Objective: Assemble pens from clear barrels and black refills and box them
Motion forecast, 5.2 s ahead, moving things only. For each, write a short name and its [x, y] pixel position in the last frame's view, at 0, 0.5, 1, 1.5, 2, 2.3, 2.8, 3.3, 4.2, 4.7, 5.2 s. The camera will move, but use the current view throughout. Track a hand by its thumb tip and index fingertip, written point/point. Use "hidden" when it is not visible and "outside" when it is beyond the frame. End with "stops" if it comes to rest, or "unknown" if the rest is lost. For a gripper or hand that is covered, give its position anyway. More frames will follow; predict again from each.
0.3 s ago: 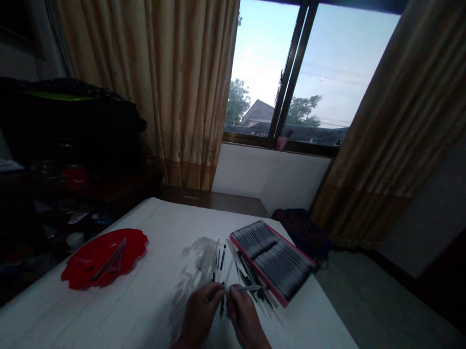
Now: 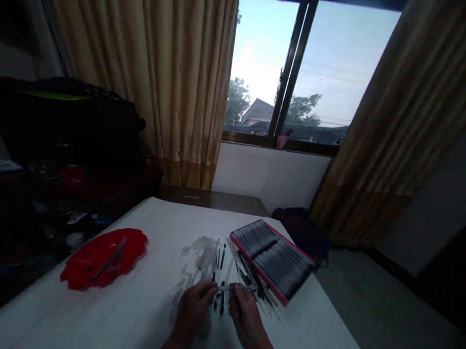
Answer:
clear pen barrel: [234, 287] [224, 285] [213, 285] [214, 285] [216, 287] [222, 289] [225, 288] [240, 283] [213, 283] [193, 291] [196, 293]
left hand: [216, 288]/[219, 287] [209, 283]/[210, 283] [195, 282]/[196, 282] [195, 285]/[196, 285] [201, 288]/[202, 290] [206, 293]/[209, 292] [210, 299]/[213, 295] [185, 276]/[193, 273] [186, 265]/[189, 267] [184, 272]/[185, 273] [187, 289]/[189, 288]
right hand: [236, 285]/[234, 291] [243, 283]/[241, 289] [232, 279]/[229, 295] [231, 281]/[229, 292] [235, 281]/[230, 287] [239, 279]/[237, 294] [238, 280]/[235, 292] [249, 273]/[242, 277] [210, 289]/[205, 291] [197, 294]/[191, 305] [202, 299]/[197, 307]

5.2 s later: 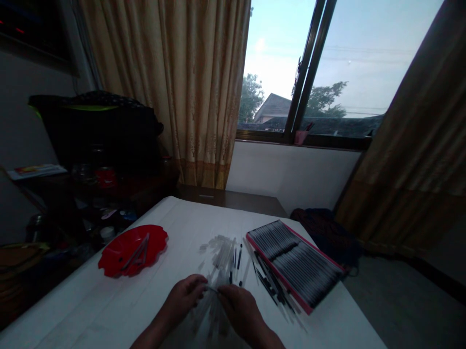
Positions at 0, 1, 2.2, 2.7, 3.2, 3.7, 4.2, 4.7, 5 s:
clear pen barrel: [214, 290] [263, 272] [319, 250] hidden hidden hidden hidden hidden hidden
left hand: [206, 284]/[208, 284] [200, 261]/[201, 256] [184, 270]/[185, 266] [185, 269]/[187, 266] [185, 268]/[188, 265] [184, 268]/[188, 266] [187, 262]/[191, 261] [240, 263]/[238, 260] [242, 256]/[239, 254]
right hand: [221, 296]/[216, 303] [267, 276]/[262, 273] [326, 251]/[322, 251] [324, 252]/[320, 252] [258, 283]/[248, 275] [252, 280]/[247, 280] [266, 288]/[264, 280] [266, 290]/[260, 278] [265, 291]/[259, 278]

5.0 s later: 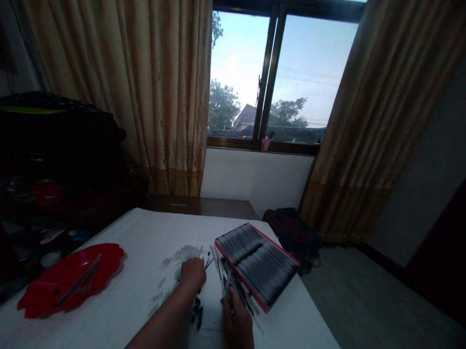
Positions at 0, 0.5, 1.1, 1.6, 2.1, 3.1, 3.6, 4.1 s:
clear pen barrel: [228, 285] [211, 293] [209, 294] [216, 288] [213, 292] [213, 292] [209, 292] [208, 294]
black pen refill: [208, 265] [192, 254] [195, 254] [200, 275] [198, 279] hidden hidden hidden
left hand: [208, 266]/[205, 264] [199, 257]/[196, 261] [203, 261]/[199, 263] [189, 278]/[193, 276] [185, 276]/[189, 279] [199, 294]/[205, 295] [201, 282]/[203, 278] [198, 287]/[203, 281]
right hand: [227, 300]/[223, 287] [220, 305]/[214, 297] [219, 306]/[213, 299] [227, 301]/[220, 293] [224, 304]/[217, 295] [224, 304]/[217, 298] [221, 304]/[214, 300] [221, 307]/[213, 299]

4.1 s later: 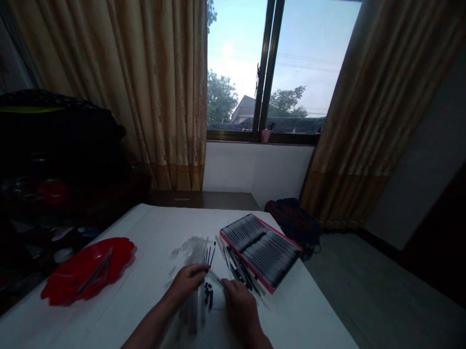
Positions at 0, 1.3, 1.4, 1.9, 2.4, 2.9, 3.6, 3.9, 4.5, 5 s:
clear pen barrel: [216, 278] [216, 283] [215, 284] [214, 285] [213, 286] [213, 286] [214, 280] [225, 272] [225, 268] [187, 279]
clear pen cap: hidden hidden hidden hidden hidden hidden hidden hidden [174, 254] [159, 269]
left hand: [207, 272]/[211, 268] [200, 279]/[206, 276] [200, 279]/[206, 277] [198, 279]/[203, 276] [197, 278]/[201, 274] [197, 278]/[199, 272] [196, 280]/[198, 280] [173, 257]/[177, 255] [174, 257]/[176, 257] [157, 264]/[160, 263]
right hand: [229, 289]/[222, 283] [227, 289]/[223, 290] [227, 289]/[222, 290] [226, 290]/[222, 292] [226, 291]/[222, 291] [225, 291]/[222, 294] [229, 273]/[222, 275] [231, 261]/[226, 271] [224, 269]/[220, 268] [191, 285]/[189, 296]

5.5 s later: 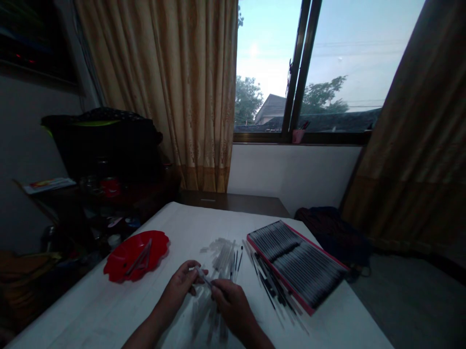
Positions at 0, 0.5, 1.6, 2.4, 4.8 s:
clear pen barrel: [209, 283] [219, 300] [316, 259] [312, 254] hidden
left hand: [199, 266]/[199, 266] [210, 301]/[213, 305] [189, 266]/[190, 261] [189, 269]/[189, 263] [188, 270]/[189, 265]
right hand: [214, 289]/[210, 301] [229, 307]/[228, 321] [309, 261]/[305, 258] [315, 256]/[313, 255] [289, 301]/[287, 298]

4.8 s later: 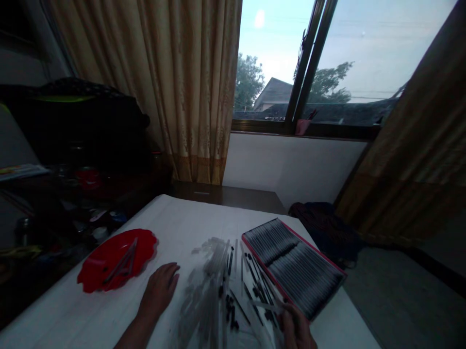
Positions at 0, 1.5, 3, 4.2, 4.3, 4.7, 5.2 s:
clear pen barrel: [269, 307] [262, 314] [250, 260] [236, 275] [231, 278] [230, 278] [247, 297]
black pen refill: [240, 306] [240, 306] [240, 306] [218, 279] [223, 285] [219, 287] [235, 303]
left hand: [176, 274]/[179, 267] [177, 292]/[178, 275] [227, 304]/[224, 289] [218, 283]/[220, 281] [218, 290]/[221, 288] [211, 296]/[215, 292] [220, 310]/[223, 306]
right hand: [285, 313]/[282, 305] [272, 328]/[268, 314] [257, 265]/[256, 263] [245, 273]/[243, 268] [236, 275]/[235, 268] [230, 287]/[228, 271] [256, 299]/[249, 292]

